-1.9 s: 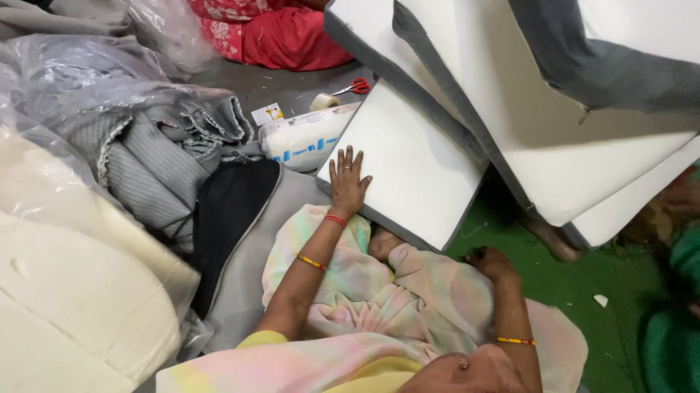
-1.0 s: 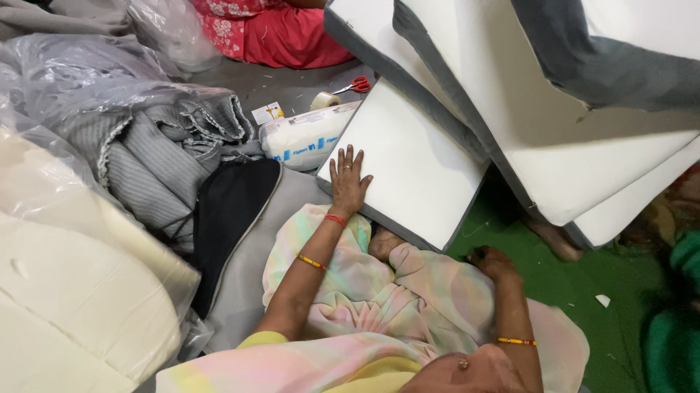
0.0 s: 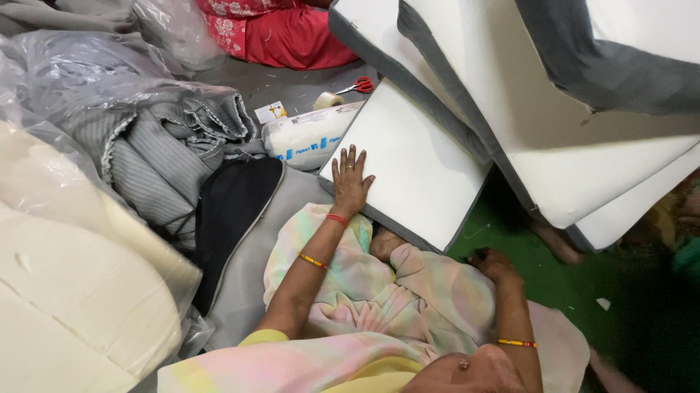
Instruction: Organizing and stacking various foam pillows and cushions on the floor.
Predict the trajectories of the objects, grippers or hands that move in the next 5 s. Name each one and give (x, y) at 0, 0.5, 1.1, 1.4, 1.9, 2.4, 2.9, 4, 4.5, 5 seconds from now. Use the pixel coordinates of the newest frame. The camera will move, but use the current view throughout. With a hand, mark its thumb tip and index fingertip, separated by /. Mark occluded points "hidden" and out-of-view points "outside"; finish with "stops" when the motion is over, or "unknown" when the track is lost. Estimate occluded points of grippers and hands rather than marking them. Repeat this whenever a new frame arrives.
rolled white and grey cushion in clear wrap: hidden hidden hidden (211, 64) (211, 64) (265, 221) (280, 247) outside (640, 349) (653, 341)
left hand: (374, 177)/(362, 150) (374, 177)/(363, 151) (379, 175)/(366, 148) (384, 175)/(370, 147) (389, 169)/(377, 141) (311, 142)/(292, 129) (324, 170)/(303, 165) (440, 187)/(447, 156) (367, 214)/(362, 208) (367, 222)/(361, 218)
right hand: (468, 259)/(480, 251) (469, 260)/(476, 255) (473, 210)/(468, 212) (475, 216)/(474, 215) (483, 230)/(482, 217) (486, 243)/(498, 237) (452, 247)/(457, 247) outside (592, 306)/(657, 305) (543, 238)/(555, 235)

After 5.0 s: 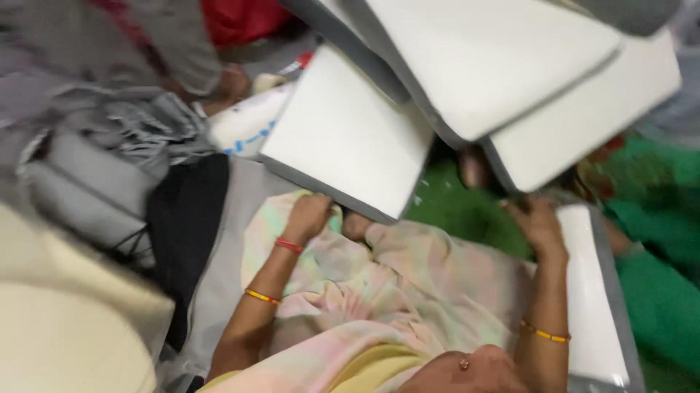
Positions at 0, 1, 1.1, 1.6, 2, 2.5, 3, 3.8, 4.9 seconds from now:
left hand: (334, 212)/(327, 208) (301, 154)/(269, 143) stops
right hand: (503, 203)/(515, 198) (405, 240)/(410, 236) (402, 241)/(409, 236) (403, 235)/(413, 232) (405, 233)/(409, 232) stops

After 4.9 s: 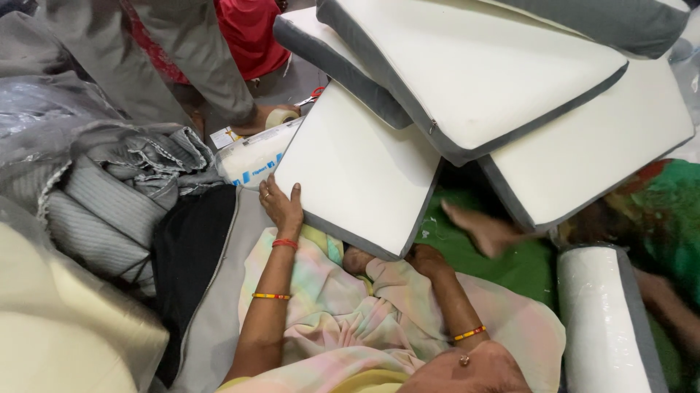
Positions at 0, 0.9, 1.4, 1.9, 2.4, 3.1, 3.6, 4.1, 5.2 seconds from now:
rolled white cushion in blue-printed plastic bag: (257, 154) (277, 137) (262, 146) (265, 139) (282, 144) (282, 139) (264, 139) (274, 147) (264, 136)
left hand: (298, 186)/(270, 174) (254, 156)/(232, 160) (258, 176)/(225, 146) (258, 153)/(259, 123) (246, 150)/(225, 155) (246, 150)/(238, 159) (262, 159)/(245, 160) (265, 148)/(244, 154) (246, 172)/(216, 164)
right hand: (402, 256)/(406, 254) (423, 239)/(427, 238) (406, 247)/(410, 248) (411, 245)/(416, 233) (404, 235)/(408, 221) (435, 213)/(440, 203) (439, 213)/(441, 207) (328, 228)/(330, 206) (291, 193)/(310, 156)

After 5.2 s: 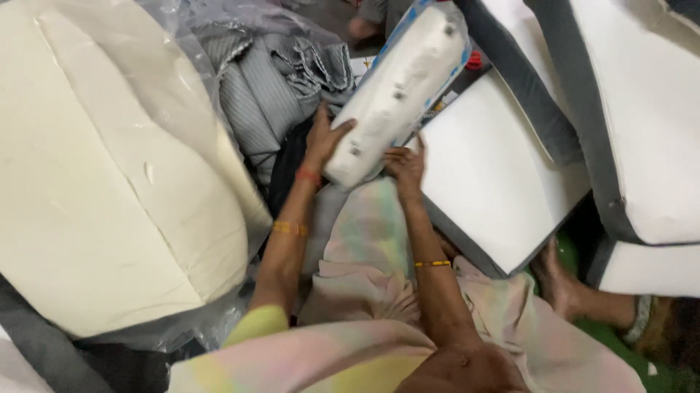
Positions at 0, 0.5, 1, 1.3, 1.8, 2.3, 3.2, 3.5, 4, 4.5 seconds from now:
rolled white cushion in blue-printed plastic bag: (396, 94) (412, 129) (498, 255) (566, 336) outside outside stops
left hand: (352, 121)/(326, 101) (396, 199)/(387, 169) (455, 348)/(465, 322) (459, 383)/(470, 381) (463, 354)/(486, 343) (431, 281)/(440, 265) (439, 231)/(438, 225) (438, 203)/(422, 171) (410, 181)/(387, 173) (410, 184)/(387, 166)
right hand: (385, 158)/(416, 130) (446, 163)/(420, 151) (548, 288)/(526, 256) outside/(585, 367) outside (661, 361)/(641, 321) (519, 291)/(508, 280) (495, 274)/(499, 263) (519, 270)/(518, 261) (523, 270)/(519, 266)

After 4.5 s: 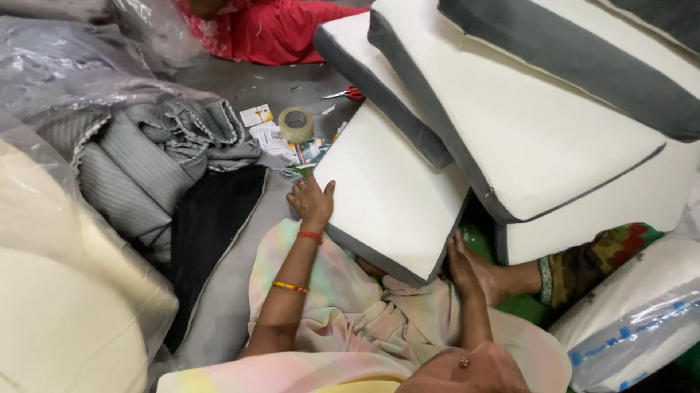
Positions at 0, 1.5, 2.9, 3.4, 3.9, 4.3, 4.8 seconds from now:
right hand: (451, 238)/(450, 237) (427, 254)/(432, 276) (425, 254)/(429, 272) (426, 255)/(430, 276) (427, 254)/(429, 272) stops

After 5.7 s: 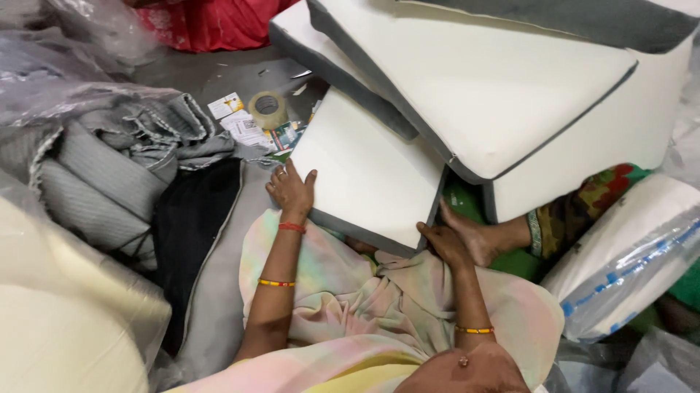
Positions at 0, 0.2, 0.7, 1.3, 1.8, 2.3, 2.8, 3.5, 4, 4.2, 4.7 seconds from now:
right hand: (419, 225)/(427, 242) (419, 225)/(427, 242) (418, 224)/(427, 246) (419, 226)/(427, 238) (419, 224)/(426, 241) (420, 223)/(426, 240) (420, 224)/(426, 240) (425, 214)/(428, 238) (421, 217)/(429, 246) (420, 219)/(424, 243) (423, 222)/(429, 214)

